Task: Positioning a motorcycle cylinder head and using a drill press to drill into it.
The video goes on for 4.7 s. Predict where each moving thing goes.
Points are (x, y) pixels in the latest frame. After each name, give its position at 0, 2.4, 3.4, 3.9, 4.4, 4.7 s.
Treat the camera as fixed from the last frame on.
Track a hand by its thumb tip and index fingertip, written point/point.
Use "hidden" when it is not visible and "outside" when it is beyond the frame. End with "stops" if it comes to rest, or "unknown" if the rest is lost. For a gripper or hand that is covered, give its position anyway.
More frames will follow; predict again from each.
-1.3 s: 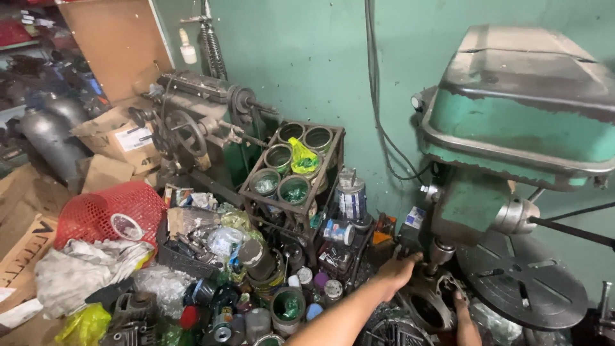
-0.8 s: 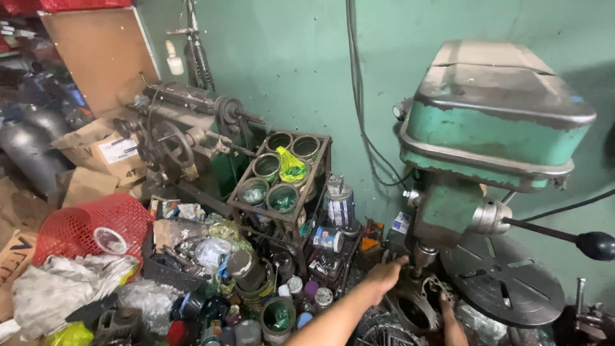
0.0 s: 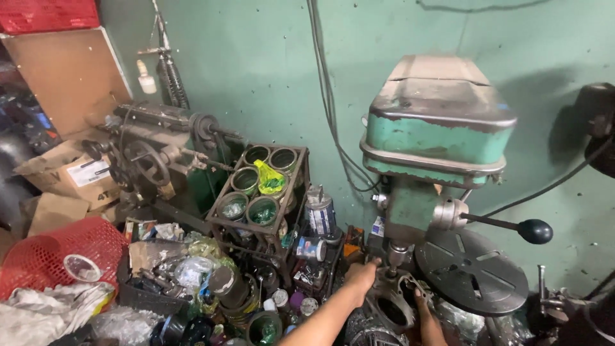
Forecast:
left hand: (376, 259)/(372, 271) (380, 263)/(374, 272) (382, 255)/(378, 277) (390, 258)/(384, 278) (388, 259)/(385, 284) (391, 258)/(389, 281)
right hand: (418, 286)/(415, 303) (410, 295)/(405, 312) (414, 291)/(416, 314) (418, 287)/(413, 306) stops

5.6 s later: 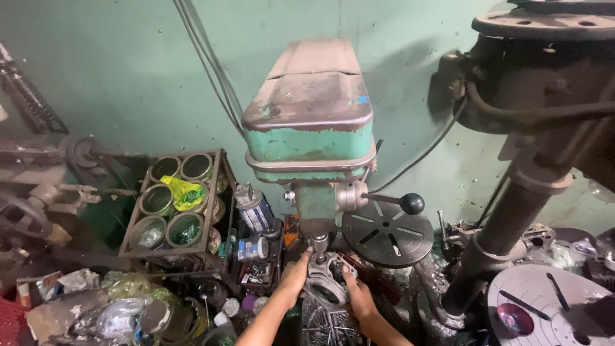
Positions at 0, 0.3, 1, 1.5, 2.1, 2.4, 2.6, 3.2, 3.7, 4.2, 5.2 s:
left hand: (310, 247)/(317, 270) (311, 247)/(316, 270) (310, 247)/(310, 259) (311, 247)/(314, 260) (311, 245)/(303, 256) (307, 248)/(309, 258) (308, 248)/(311, 258) (311, 246)/(305, 257) (309, 247)/(310, 258) (309, 247)/(314, 265) (310, 247)/(311, 259)

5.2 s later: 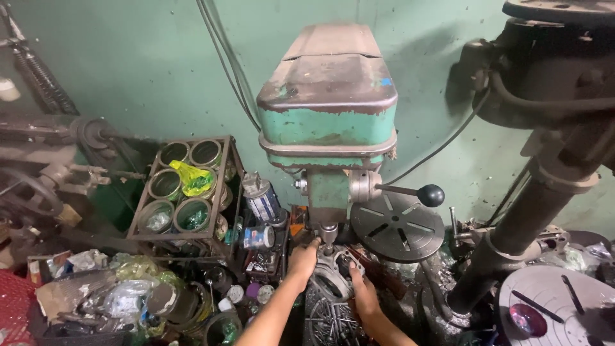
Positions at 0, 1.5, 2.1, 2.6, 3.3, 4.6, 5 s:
left hand: (317, 237)/(317, 250) (318, 237)/(320, 252) (316, 236)/(316, 249) (319, 235)/(315, 252) (321, 236)/(316, 252) (280, 134)/(288, 139) (289, 195)/(281, 204)

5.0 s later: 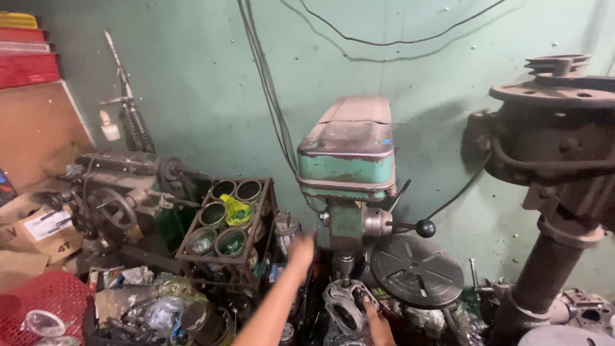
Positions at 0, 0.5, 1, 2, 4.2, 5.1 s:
left hand: (315, 227)/(308, 236) (333, 276)/(331, 288) (330, 275)/(334, 282) (330, 276)/(332, 283) (335, 297)/(335, 291) (330, 276)/(328, 284)
right hand: (365, 296)/(366, 324) (395, 283)/(399, 302) (425, 235)/(424, 237) (396, 289)/(377, 292) (319, 313)/(317, 316) (388, 303)/(373, 300)

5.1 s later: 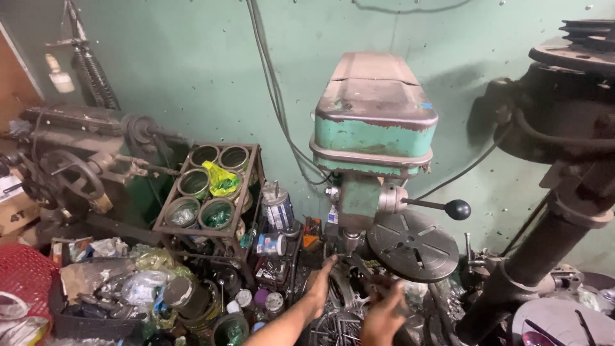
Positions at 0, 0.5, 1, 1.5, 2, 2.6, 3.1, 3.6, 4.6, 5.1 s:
gray metal motorcycle cylinder head: (348, 283) (350, 283) (350, 283) (346, 283) (351, 287) (351, 289) (351, 282) (346, 310) (352, 296) (349, 293)
left hand: (335, 254)/(329, 260) (334, 256)/(333, 277) (334, 255)/(335, 272) (334, 255)/(329, 265) (324, 267)/(331, 260) (336, 257)/(325, 267) (332, 259)/(334, 261) (343, 272)/(338, 276) (338, 284)/(346, 294) (331, 264)/(330, 282)
right hand: (400, 283)/(381, 279) (403, 269)/(381, 268) (398, 271)/(376, 275) (384, 278)/(366, 276) (348, 291)/(351, 288) (406, 274)/(394, 271) (334, 295)/(334, 285) (378, 271)/(381, 283) (365, 293)/(354, 313) (347, 298)/(328, 323)

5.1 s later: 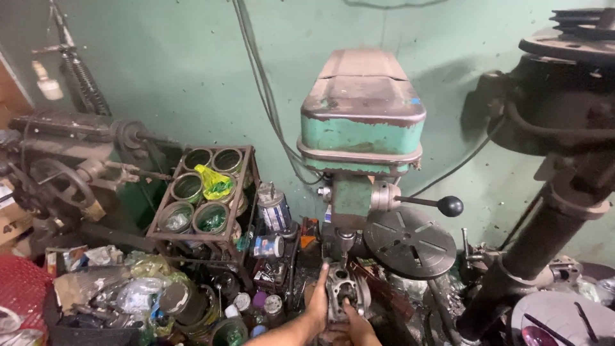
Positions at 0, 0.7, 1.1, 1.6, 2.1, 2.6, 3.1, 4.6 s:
left hand: (327, 264)/(327, 282) (330, 257)/(340, 273) (331, 256)/(333, 267) (332, 254)/(346, 271) (334, 253)/(324, 267) (335, 252)/(319, 273) (334, 251)/(332, 272) (332, 253)/(339, 270)
right hand: (345, 298)/(326, 323) (359, 277)/(361, 286) (358, 272)/(356, 270) (360, 273)/(359, 263) (377, 276)/(374, 277) (417, 286)/(397, 289) (364, 297)/(348, 293) (405, 255)/(399, 272)

